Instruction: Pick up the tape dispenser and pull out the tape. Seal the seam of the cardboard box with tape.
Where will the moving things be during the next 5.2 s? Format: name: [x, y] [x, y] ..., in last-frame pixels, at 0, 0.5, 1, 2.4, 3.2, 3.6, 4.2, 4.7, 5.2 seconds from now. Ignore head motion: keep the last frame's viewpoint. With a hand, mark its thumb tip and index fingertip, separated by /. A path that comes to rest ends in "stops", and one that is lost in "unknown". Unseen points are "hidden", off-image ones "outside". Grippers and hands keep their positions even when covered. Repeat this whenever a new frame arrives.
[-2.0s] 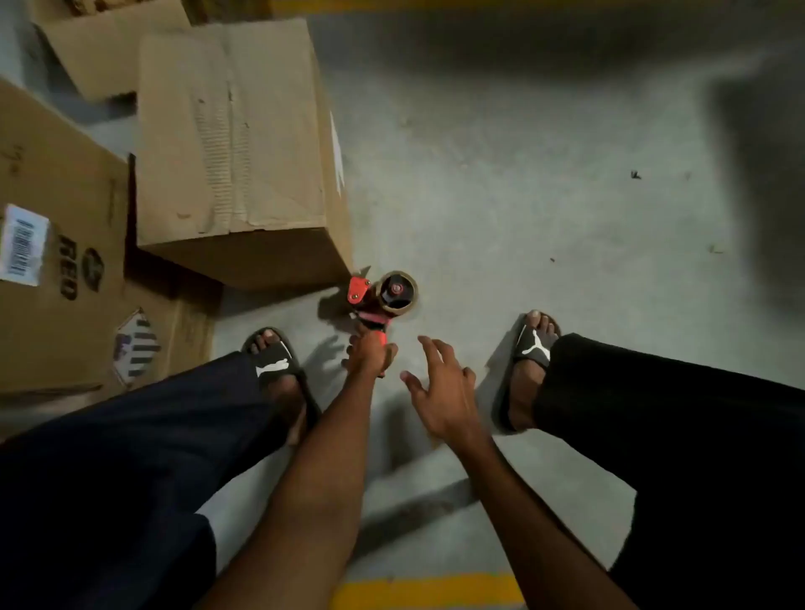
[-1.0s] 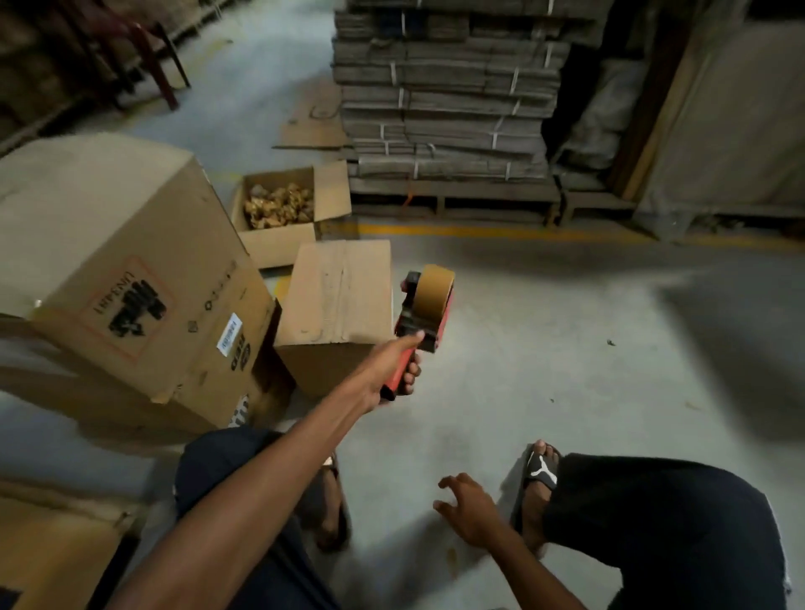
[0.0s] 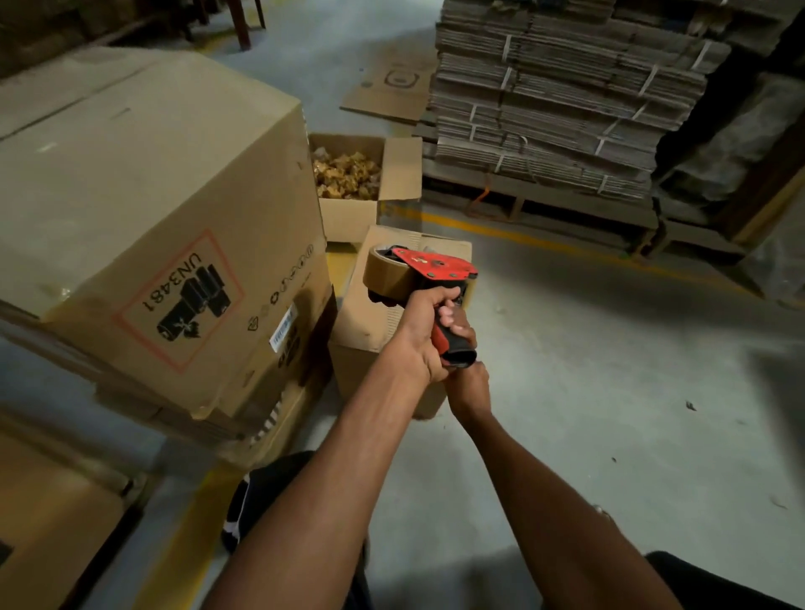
red tape dispenser with brown tape roll: [425, 283] [411, 284] [474, 312] [580, 358] [641, 346] [626, 355] [650, 388] [641, 401] [599, 403]
small closed cardboard box with torn seam: [384, 321] [455, 366] [497, 428] [544, 469] stops
left hand: [464, 296]/[451, 309] [451, 298]/[435, 309] [502, 334]/[487, 345] [550, 417]/[552, 422] [669, 391]/[642, 397] [630, 413]/[615, 417] [615, 449]/[620, 460] [600, 439]/[601, 444] [560, 420]/[560, 443]
right hand: [451, 372]/[447, 370] [515, 435]/[509, 413] [490, 532]/[503, 525] [699, 430]/[693, 427] [668, 409]/[676, 361] [723, 401]/[681, 442] [669, 428]/[661, 446] [680, 428]/[668, 427] [688, 423]/[697, 437]

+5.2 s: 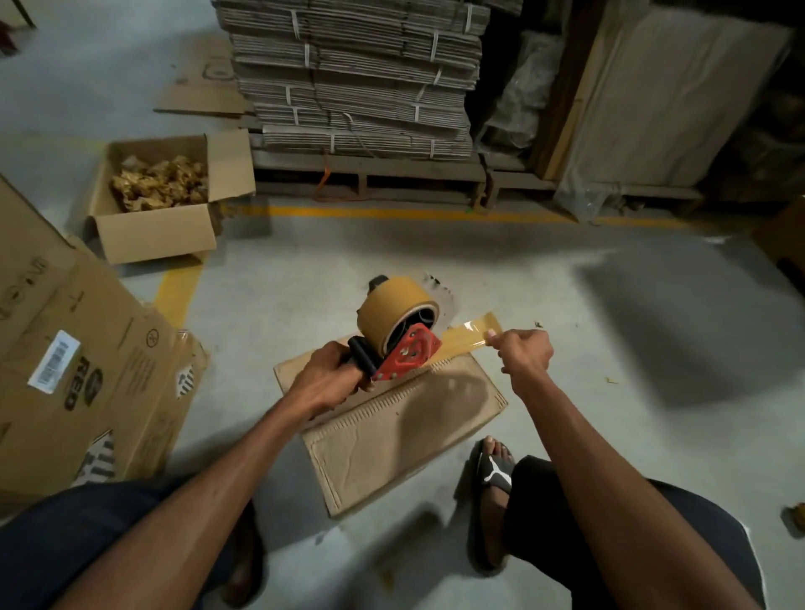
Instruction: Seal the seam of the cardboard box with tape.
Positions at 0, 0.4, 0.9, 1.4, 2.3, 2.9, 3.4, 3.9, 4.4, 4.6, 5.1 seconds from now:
red tape dispenser with brown tape roll: [395, 337] [407, 342] [410, 354] [410, 359] [400, 363] [362, 386] [356, 391] [367, 383] [386, 371] [390, 370] [377, 376]
strip of brown packing tape: [465, 336] [467, 333] [473, 339] [462, 347] [453, 356] [430, 363] [421, 366] [433, 360] [434, 354] [435, 351] [415, 377]
left hand: [364, 363]/[368, 384] [384, 365]/[377, 371] [380, 385]/[380, 389] [377, 389]/[374, 394] [373, 399]/[376, 398] [329, 427]/[331, 419] [318, 427]/[314, 424] [327, 415]/[318, 412] [356, 405]/[337, 388] [357, 403]/[342, 386] [338, 410]/[327, 404]
right hand: [488, 333]/[492, 342] [480, 338]/[481, 347] [481, 346]/[477, 353] [479, 350]/[479, 354] [457, 340]/[466, 346] [456, 342]/[464, 346] [453, 341]/[463, 346] [426, 360]/[461, 344] [424, 359]/[461, 344] [428, 360]/[457, 339] [423, 404]/[423, 378]

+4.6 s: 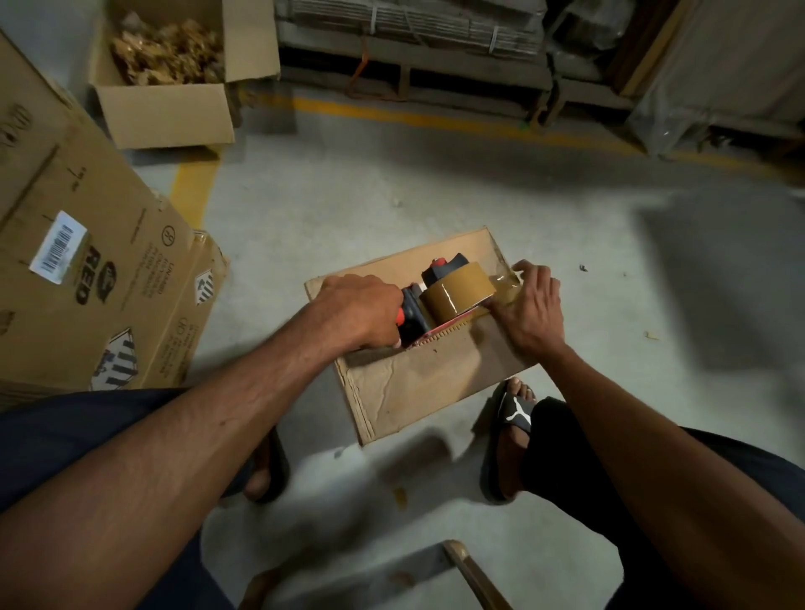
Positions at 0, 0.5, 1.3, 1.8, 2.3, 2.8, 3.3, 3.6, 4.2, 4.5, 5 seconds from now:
red tape dispenser with brown tape roll: [445, 302] [426, 308] [411, 324] [375, 339] [342, 364] [350, 364] [303, 380] [276, 389] [281, 383] [266, 396] [279, 424]
strip of brown packing tape: [506, 285] [431, 380] stops
left hand: [404, 335]/[388, 314] [381, 340]/[369, 332] [359, 353]/[351, 348] [322, 376]/[311, 373] [298, 398]/[294, 384] [315, 389]/[304, 373] [261, 400]/[251, 389] [245, 418]/[229, 396] [242, 407]/[237, 396] [249, 410]/[246, 395] [244, 411]/[234, 400]
right hand: [481, 294]/[514, 274] [470, 343]/[470, 313] [464, 363]/[467, 316] [463, 363]/[464, 317] [444, 376]/[453, 315] [343, 425]/[398, 341] [348, 419]/[398, 338] [348, 426]/[394, 340] [324, 417]/[371, 335] [210, 402]/[350, 332] [246, 439]/[343, 389]

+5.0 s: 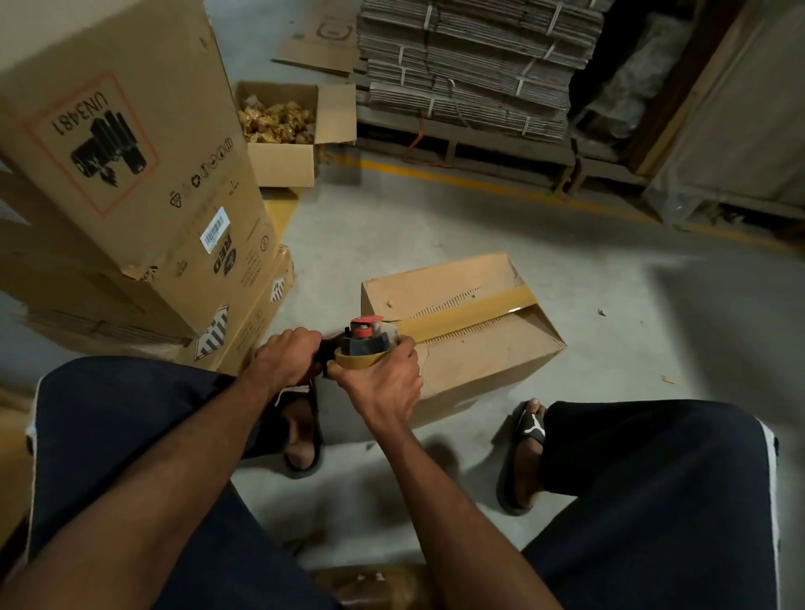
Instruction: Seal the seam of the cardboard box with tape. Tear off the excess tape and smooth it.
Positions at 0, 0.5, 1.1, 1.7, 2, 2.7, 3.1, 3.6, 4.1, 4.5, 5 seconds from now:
red tape dispenser with brown tape roll: [357, 347] [351, 358] [327, 350] [339, 358] [360, 393] stops
small closed cardboard box with torn seam: [459, 333] [459, 333] [458, 331] [462, 343] [465, 349] stops
strip of brown packing tape: [460, 316] [460, 316] [460, 316] [460, 316] [460, 316] [477, 327] [473, 335] [474, 339] [474, 339] [477, 344] [480, 351]
left hand: [317, 361]/[309, 353] [309, 360]/[310, 350] [318, 372]/[309, 371] [355, 363]/[352, 374] [405, 328]/[382, 321] [439, 373]/[448, 343] [428, 368]/[432, 361] [425, 369]/[437, 361] [425, 367]/[434, 359] [425, 368]/[452, 341] [419, 373]/[453, 356]
right hand: [329, 362]/[398, 344] [324, 384]/[390, 363] [423, 400]/[415, 369] [384, 399]/[397, 376] [450, 357]/[458, 351] [473, 363]/[479, 350] [506, 348]/[517, 342] [531, 373]/[541, 374] [520, 363]/[535, 358] [531, 364]/[535, 360] [541, 363]/[557, 355]

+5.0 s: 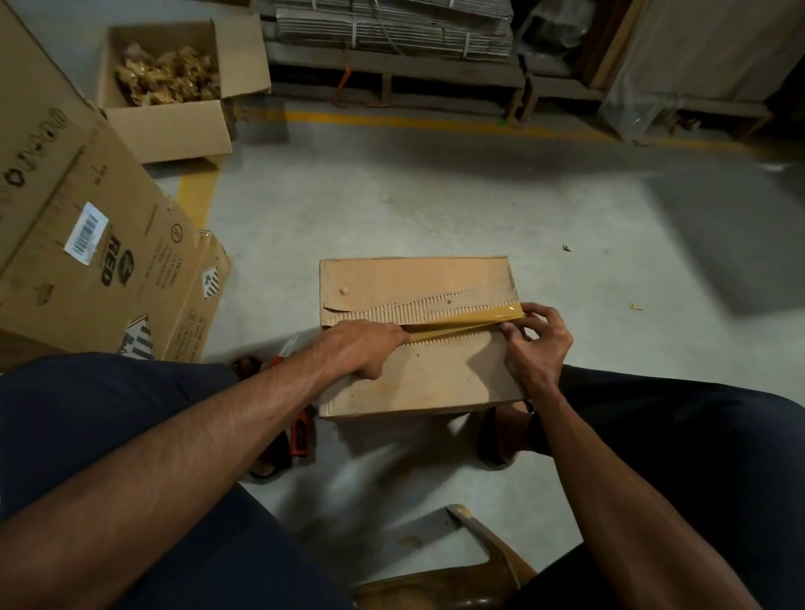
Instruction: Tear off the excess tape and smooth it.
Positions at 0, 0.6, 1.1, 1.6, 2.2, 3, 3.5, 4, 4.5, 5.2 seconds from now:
strip of brown packing tape: [435, 327] [428, 326] [429, 323] [444, 296] [376, 289] [401, 268] [409, 241] [431, 256] hidden hidden
left hand: [372, 362]/[409, 335] [326, 324]/[335, 323] [333, 342]/[327, 328] [346, 321]/[328, 271] [380, 265]/[396, 241] [397, 249]/[398, 245] [395, 238]/[413, 232] [422, 264]/[421, 254] [379, 213]/[375, 198] [378, 240]/[379, 236]
right hand: [505, 326]/[520, 314] [522, 299]/[537, 292] [532, 300]/[528, 304] [528, 222]/[517, 236] [382, 306]/[389, 280] [425, 282]/[415, 268] [408, 239]/[424, 229] [440, 216]/[407, 237] [485, 268]/[499, 226] [475, 264]/[473, 239]

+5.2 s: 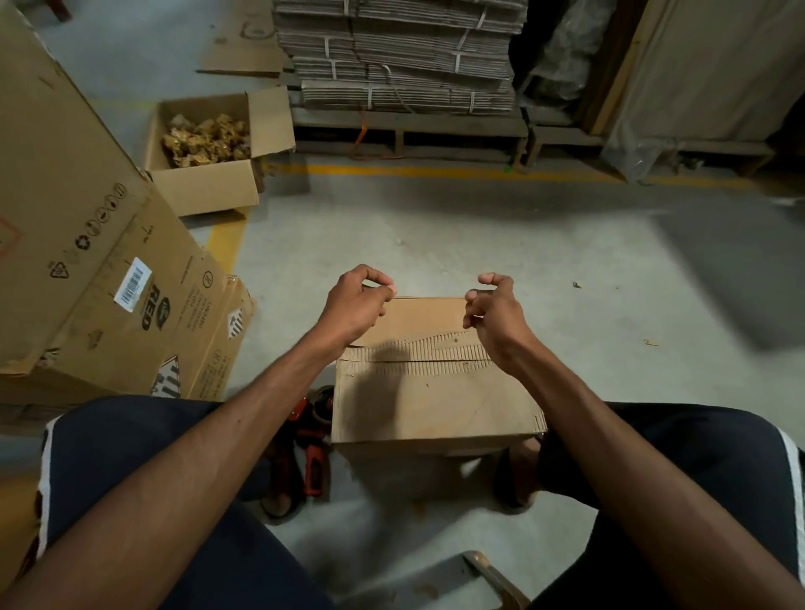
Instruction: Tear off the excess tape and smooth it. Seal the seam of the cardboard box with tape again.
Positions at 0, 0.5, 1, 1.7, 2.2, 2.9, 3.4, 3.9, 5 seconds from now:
red tape dispenser with brown tape roll: [313, 428] [313, 428] [313, 423] [308, 420] [256, 346] [411, 277] [428, 252] [473, 256] [488, 319]
strip of brown packing tape: hidden [603, 321] [660, 386] stops
left hand: [389, 286]/[390, 283] [334, 335]/[332, 336] [304, 428]/[303, 424] [321, 439]/[278, 447] [295, 350]/[292, 364] [432, 311]/[411, 318] [443, 296]/[423, 303] [469, 321]/[450, 323] [451, 359]/[445, 365]
right hand: [481, 307]/[478, 284] [576, 315]/[601, 322] [475, 375]/[519, 345] [466, 367]/[507, 329] [468, 373]/[512, 333] [480, 296]/[488, 257] [536, 262]/[488, 277] [510, 293]/[487, 330] [528, 321]/[529, 338]

